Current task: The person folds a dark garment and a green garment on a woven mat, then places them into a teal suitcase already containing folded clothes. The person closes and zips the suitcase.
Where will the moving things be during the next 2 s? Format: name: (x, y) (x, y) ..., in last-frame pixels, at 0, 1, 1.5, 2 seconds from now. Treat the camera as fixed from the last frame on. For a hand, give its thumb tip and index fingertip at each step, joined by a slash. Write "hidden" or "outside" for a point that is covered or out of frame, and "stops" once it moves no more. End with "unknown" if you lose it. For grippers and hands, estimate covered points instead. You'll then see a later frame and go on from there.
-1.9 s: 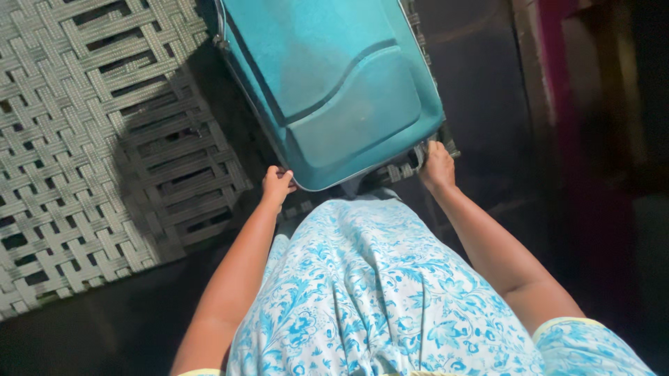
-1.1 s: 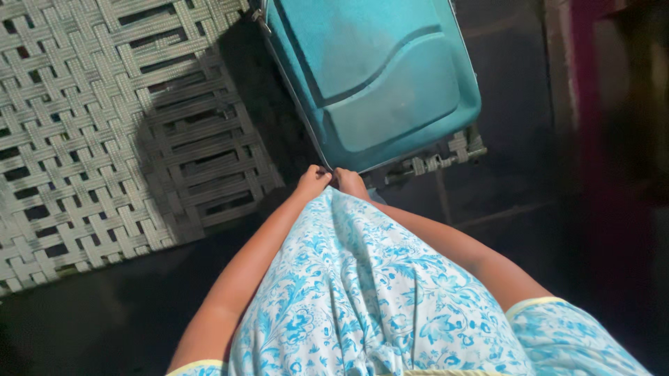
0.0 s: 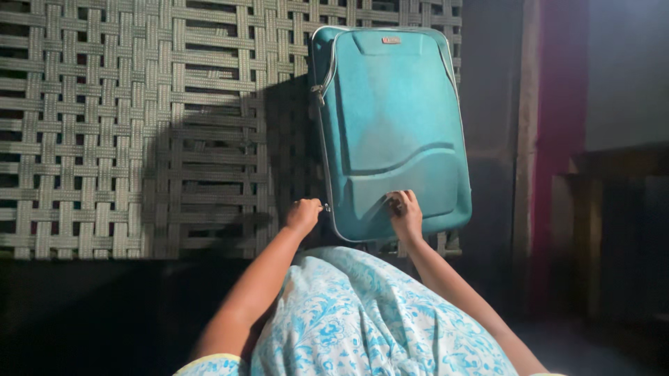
left hand: (321, 207)/(319, 208) (355, 192)/(339, 157) (367, 207)/(354, 156) (379, 205)/(361, 159)
right hand: (392, 209)/(389, 196) (398, 192)/(415, 168) (435, 87)/(452, 71) (478, 46)/(489, 42)

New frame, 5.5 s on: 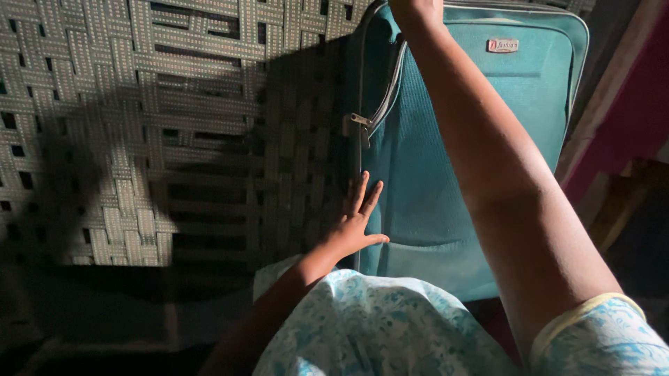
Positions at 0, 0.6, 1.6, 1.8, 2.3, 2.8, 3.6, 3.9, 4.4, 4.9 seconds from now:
left hand: (388, 241)/(379, 181) (390, 240)/(380, 180) (326, 194)/(326, 177) (332, 179)/(332, 162) (345, 170)/(342, 158) (338, 166)/(337, 165) (333, 132)/(332, 120) (316, 148)/(316, 119) (270, 221)/(260, 196) (276, 294)/(266, 265)

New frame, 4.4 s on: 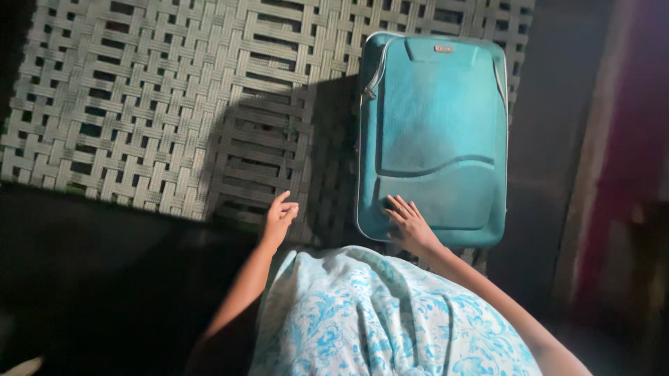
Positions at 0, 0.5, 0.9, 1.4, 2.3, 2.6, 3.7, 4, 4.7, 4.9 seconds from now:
teal suitcase: (433, 139) (433, 139) (433, 139) (433, 139) (450, 112) (455, 113) (357, 152) (372, 135) (395, 153) (402, 163)
left hand: (296, 208)/(289, 192) (297, 235)/(291, 216) (297, 242)/(296, 228) (362, 177)/(359, 169) (365, 134)/(357, 134) (367, 130)/(361, 134) (335, 165)/(333, 171) (349, 143)/(352, 153) (330, 172)/(305, 111) (323, 192)/(307, 132)
right hand: (390, 235)/(384, 209) (431, 254)/(428, 237) (438, 232)/(441, 222) (426, 242)/(427, 230) (434, 237)/(464, 243) (443, 235)/(450, 249) (468, 151)/(473, 144) (417, 169)/(439, 136) (442, 195)/(458, 173) (450, 172)/(462, 167)

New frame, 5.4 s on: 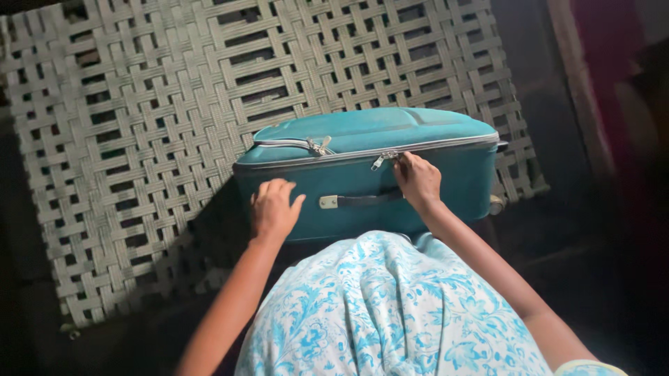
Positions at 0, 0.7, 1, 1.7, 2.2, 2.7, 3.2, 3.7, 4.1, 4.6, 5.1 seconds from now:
left hand: (305, 198)/(294, 177) (372, 170)/(360, 165) (359, 158)/(351, 159) (353, 159)/(345, 160) (349, 162)/(342, 163) (345, 165)/(337, 168) (345, 166)/(338, 165) (350, 158)/(342, 159) (311, 160)/(302, 161) (253, 169)/(243, 173) (221, 171)/(210, 174)
right hand: (394, 162)/(401, 164) (391, 164)/(390, 157) (389, 155)/(389, 150) (440, 147)/(439, 142) (467, 143)/(466, 135) (479, 143)/(481, 145) (367, 179)/(360, 149) (363, 172)/(360, 136) (371, 172)/(367, 137) (372, 173)/(368, 141) (372, 176)/(368, 143)

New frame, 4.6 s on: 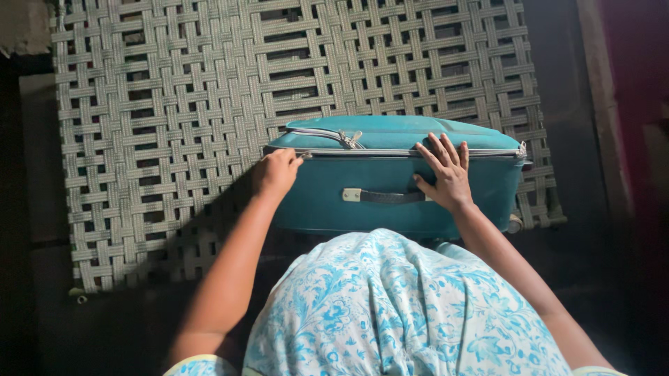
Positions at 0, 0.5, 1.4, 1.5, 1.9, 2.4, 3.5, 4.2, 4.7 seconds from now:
left hand: (301, 160)/(291, 162) (272, 158)/(261, 160) (273, 149)/(264, 139) (303, 152)/(297, 134) (342, 152)/(343, 131) (344, 145)/(340, 131) (346, 165)/(346, 144) stops
right hand: (417, 179)/(419, 145) (417, 181)/(419, 148) (416, 185)/(420, 151) (415, 186)/(419, 151) (420, 183)/(417, 158) (424, 182)/(418, 164) (522, 160)/(526, 152) (530, 164)/(532, 159) (536, 152)/(537, 153)

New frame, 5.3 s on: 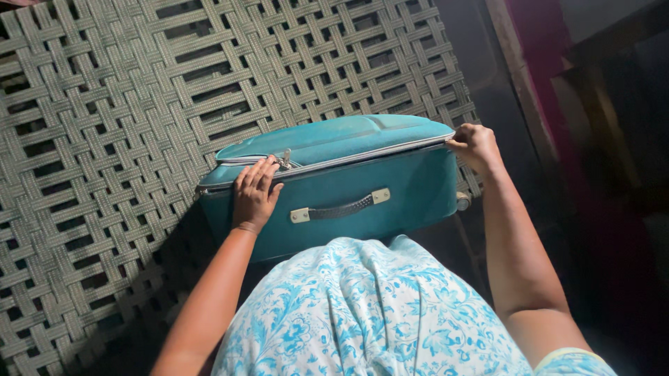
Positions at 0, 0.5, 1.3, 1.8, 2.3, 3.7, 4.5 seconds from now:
teal suitcase: (330, 183) (330, 183) (330, 183) (330, 183) (330, 183) (323, 163) (304, 155)
left hand: (281, 184)/(276, 165) (282, 185)/(277, 165) (283, 186)/(277, 166) (282, 187)/(276, 167) (282, 189)/(277, 169) (186, 140)/(198, 157) (174, 135)/(172, 149)
right hand: (448, 143)/(456, 137) (426, 148)/(433, 146) (392, 160)/(398, 157) (379, 164)/(384, 160) (394, 158)/(397, 157) (436, 132)/(444, 155) (396, 105)/(408, 131)

